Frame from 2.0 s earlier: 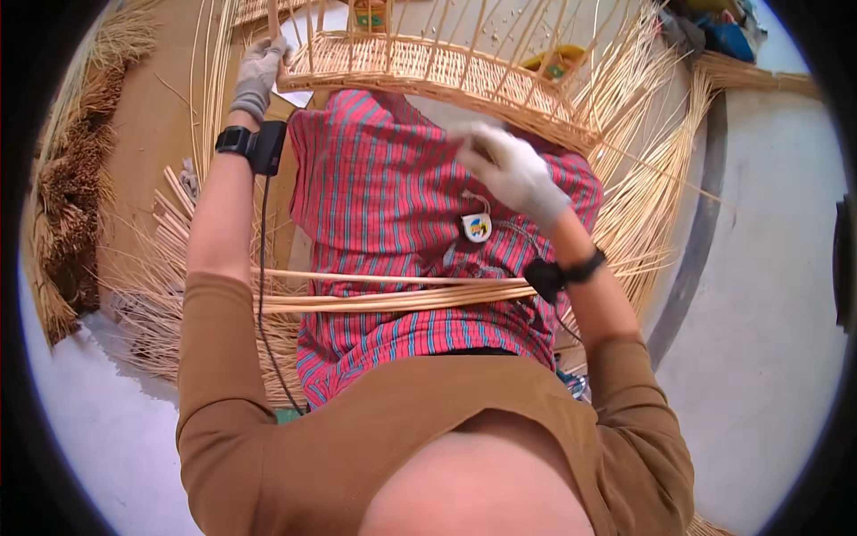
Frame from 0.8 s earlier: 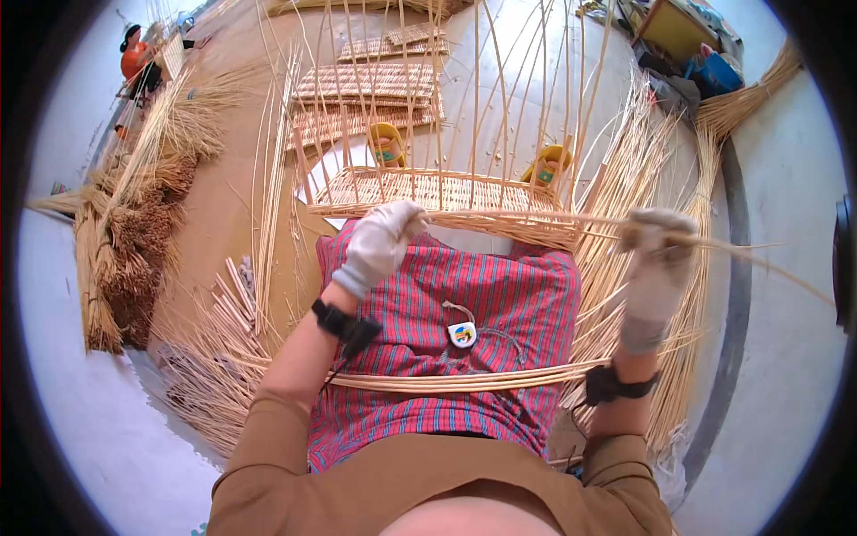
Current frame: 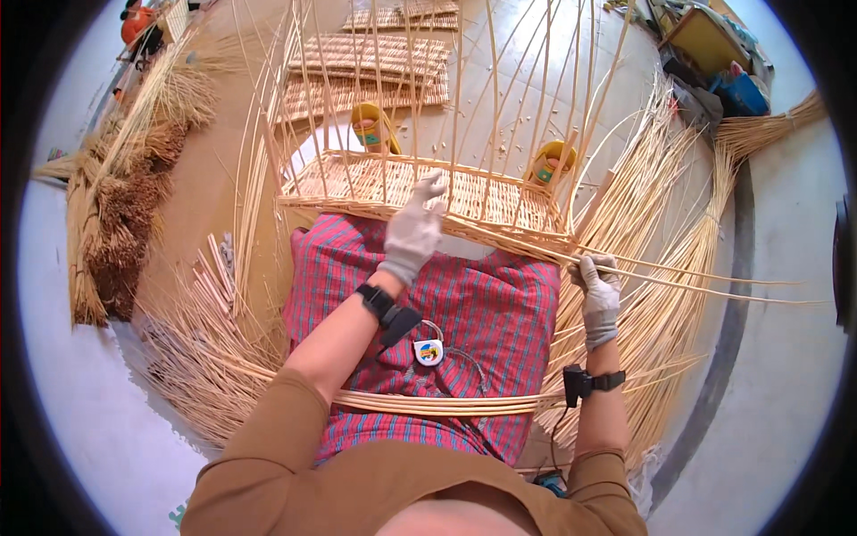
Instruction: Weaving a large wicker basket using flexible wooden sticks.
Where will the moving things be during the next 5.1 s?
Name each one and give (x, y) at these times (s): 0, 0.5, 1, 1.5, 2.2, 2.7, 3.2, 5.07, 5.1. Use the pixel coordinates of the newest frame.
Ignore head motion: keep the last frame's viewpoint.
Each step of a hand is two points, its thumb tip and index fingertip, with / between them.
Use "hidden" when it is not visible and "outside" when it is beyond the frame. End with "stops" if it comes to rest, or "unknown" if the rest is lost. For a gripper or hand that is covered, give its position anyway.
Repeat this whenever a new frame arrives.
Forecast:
wicker basket: (431, 196) (431, 195) (412, 191) (429, 197) (429, 194) (436, 197) (428, 197) stops
thin willow stick: (578, 261) (570, 196) (531, 138) (590, 258) (561, 123) (619, 245) (619, 253) hidden hidden
left hand: (438, 207)/(429, 174) (472, 219)/(465, 220) (472, 203)/(466, 213) (484, 206)/(459, 214) (514, 217)/(505, 223) (535, 219)/(519, 221) (501, 258)/(502, 233) (429, 298)/(433, 277) (433, 258)/(437, 232)
right hand: (587, 258)/(590, 259) (574, 187)/(582, 183) (532, 107)/(538, 98) (586, 245)/(556, 248) (537, 121)/(546, 104) (649, 248)/(620, 246) (507, 358)/(495, 345) (581, 269)/(582, 274) (576, 267)/(577, 273)

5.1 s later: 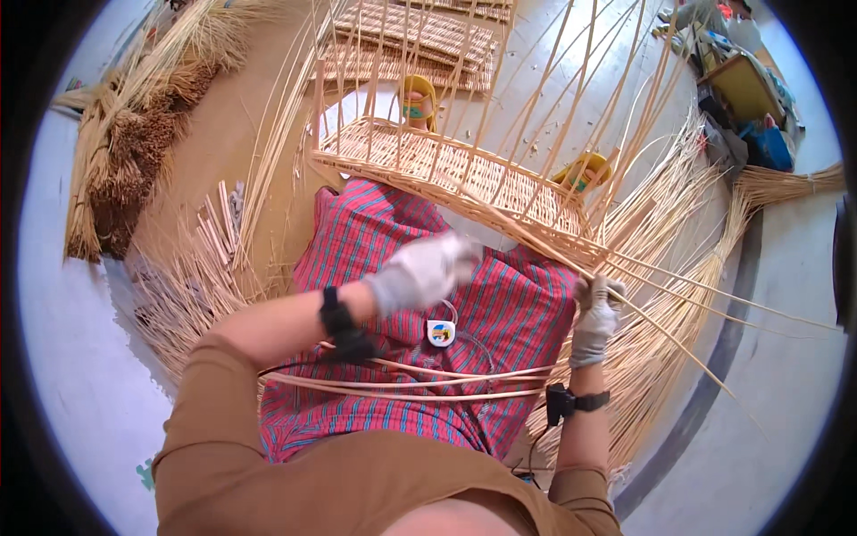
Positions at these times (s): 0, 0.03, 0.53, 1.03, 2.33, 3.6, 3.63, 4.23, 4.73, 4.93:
wicker basket: (458, 181) (458, 181) (462, 179) (452, 173) (471, 184) (466, 180) (468, 180) (439, 176) stops
thin willow stick: (583, 272) (583, 274) (603, 217) (585, 220) (629, 261) hidden hidden hidden hidden hidden
thin willow stick: hidden hidden hidden hidden hidden hidden hidden hidden (372, 356) (384, 327)
left hand: (455, 281)/(461, 260) (465, 241)/(473, 216) (483, 200)/(478, 200) (485, 193)/(476, 200) (543, 212)/(524, 192) (337, 97)/(333, 104) (336, 103)/(335, 114) (329, 107)/(334, 117) (306, 330)/(310, 314) (281, 286)/(285, 271)
right hand: (601, 279)/(600, 284) (597, 277)/(596, 282) (610, 200)/(615, 200) (592, 192)/(585, 184) (632, 259)/(616, 252) (610, 230)/(620, 238) (612, 229)/(621, 239) (602, 208)/(621, 194) (445, 389)/(454, 375) (493, 373)/(497, 368)

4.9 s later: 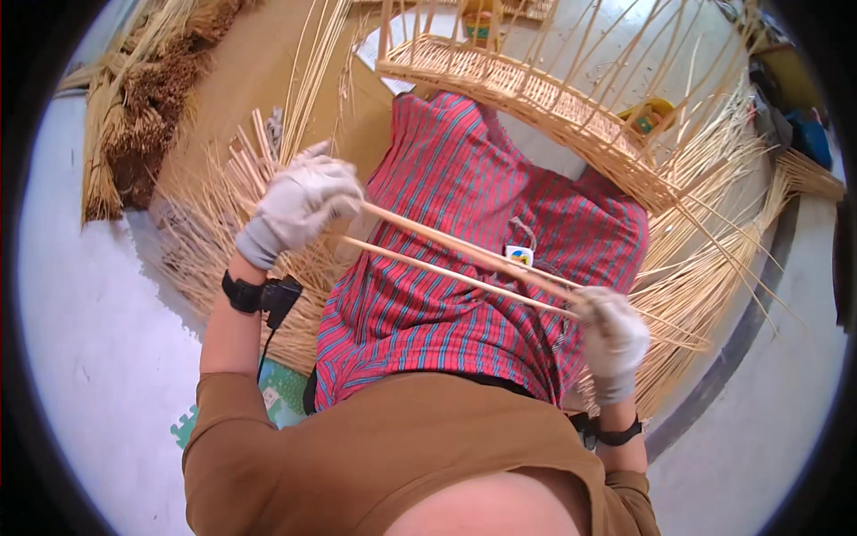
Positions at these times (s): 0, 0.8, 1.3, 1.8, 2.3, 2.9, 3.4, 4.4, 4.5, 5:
thin willow stick: (475, 251) (622, 175) (646, 176) (584, 2) (629, 175) (678, 182) (677, 150) (679, 112) (697, 214) hidden
thin willow stick: hidden (498, 313) (498, 313) (498, 313) (498, 313) (498, 313) (498, 313) (498, 313) (498, 313) (476, 298)
left hand: (350, 206)/(354, 189) (466, 111)/(465, 77) (528, 95)/(512, 93) (534, 100)/(526, 112) (542, 108)/(514, 106) (580, 115)/(567, 112) (584, 130)/(563, 130) (627, 153)/(607, 157) (631, 160)/(612, 159) (572, 215)/(589, 204)
right hand: (580, 305)/(586, 300) (634, 174)/(636, 172) (620, 160)/(626, 162) outside (608, 152)/(611, 151) (651, 177)/(661, 177) (688, 131)/(685, 122) (668, 122)/(669, 106) (699, 197)/(706, 189) (551, 304)/(552, 284)

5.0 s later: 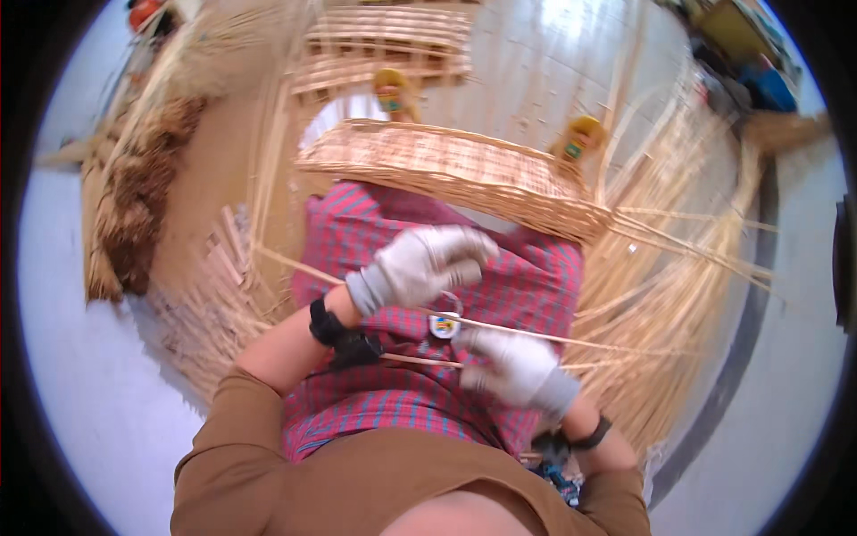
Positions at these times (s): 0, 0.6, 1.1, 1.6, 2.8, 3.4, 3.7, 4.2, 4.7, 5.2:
thin willow stick: (435, 362) (561, 226) (567, 223) (567, 224) (563, 210) (581, 165) (576, 109) (588, 227) (611, 152) (630, 234)
left hand: (470, 275)/(487, 259) (383, 228)/(390, 218) (362, 182)/(371, 150) (422, 175)/(417, 176) (436, 165)/(404, 167) (476, 188)/(474, 187) (475, 172)/(467, 186) (486, 163)/(462, 168) (532, 187)/(521, 196) (541, 187)/(521, 175)
right hand: (469, 364)/(468, 345) (520, 235)/(519, 209) (564, 226)/(565, 231) (536, 210)/(544, 210) (530, 196)/(492, 190) (545, 159)/(551, 151) (562, 88)/(571, 61) (569, 203)/(555, 199) (601, 169)/(614, 155) (648, 234)/(636, 227)

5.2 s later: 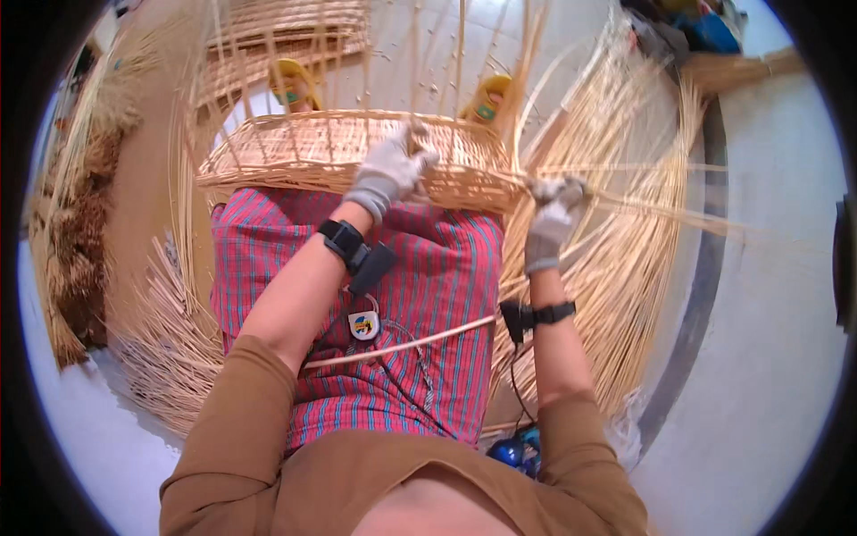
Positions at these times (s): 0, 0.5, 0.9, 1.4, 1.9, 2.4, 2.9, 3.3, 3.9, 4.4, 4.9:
wicker basket: (362, 158) (366, 153) (368, 153) (382, 159) (367, 156) (360, 153) (368, 153) (350, 165) (337, 165) (271, 168) (271, 168)
thin willow stick: (562, 190) (626, 212) (595, 87) (634, 153) (515, 158) (374, 148) hidden hidden hidden hidden hidden
thin willow stick: (415, 344) (415, 344) (415, 344) (415, 344) (415, 344) (415, 344) (415, 344) (415, 344) (376, 365) (380, 163) (452, 166)
left hand: (446, 158)/(424, 148) (492, 179)/(489, 177) (495, 159)/(475, 164) (500, 198)/(521, 141) (503, 193)/(518, 161) (425, 129)/(428, 137) (399, 62)/(399, 15) (177, 161)/(206, 180) (211, 164)/(211, 146) (199, 259)/(200, 247) (189, 186)/(195, 185)
right hand: (577, 192)/(561, 186) (596, 202)/(609, 199) (583, 55)/(584, 40) (618, 146)/(617, 141) (519, 196)/(540, 160) (493, 173)/(519, 160) (519, 152)/(537, 161) (561, 155)/(574, 160) (394, 336)/(387, 290) (323, 279)/(319, 253) (401, 153)/(412, 148)

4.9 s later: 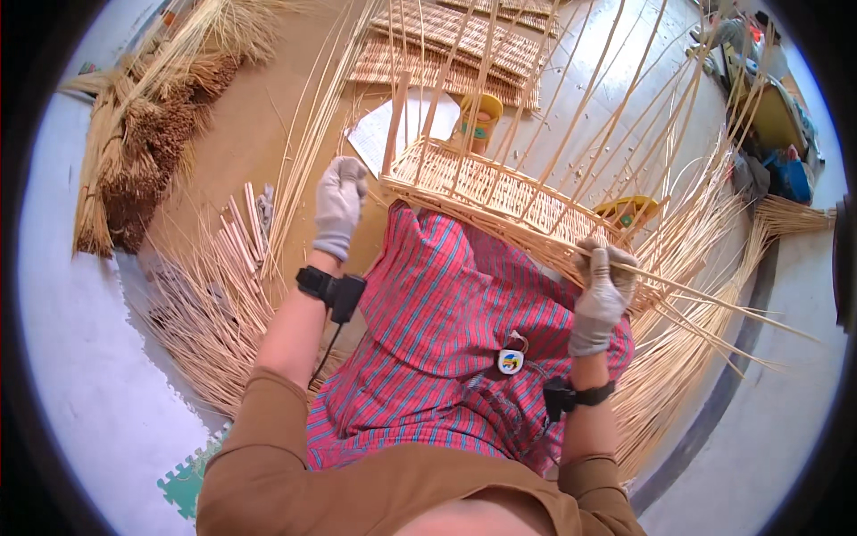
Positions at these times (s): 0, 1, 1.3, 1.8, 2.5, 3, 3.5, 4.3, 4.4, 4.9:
wicker basket: (509, 204) (504, 211) (503, 210) (540, 225) (540, 225) (551, 231) (552, 225) (568, 232) (569, 231) (576, 237)
thin willow stick: (589, 255) (551, 100) (574, 240) (624, 269) (626, 277) (658, 294) (667, 274) (676, 189) (670, 193) (666, 177)
left hand: (365, 165)/(371, 168) (472, 187)/(466, 192) (480, 191)/(467, 192) (502, 176)/(497, 167) (533, 222)/(514, 218) (556, 233)/(551, 222) (574, 239)/(558, 227) (607, 241)/(598, 245) (607, 241)/(598, 249) (610, 267)/(603, 244)
right hand: (602, 249)/(609, 248) (531, 93)/(547, 76) (592, 236)/(566, 232) (606, 251)/(610, 247) (617, 261)/(617, 255) (644, 277)/(648, 278) (648, 255)/(653, 248) (684, 206)/(702, 189) (691, 205)/(705, 191) (662, 179)/(675, 161)

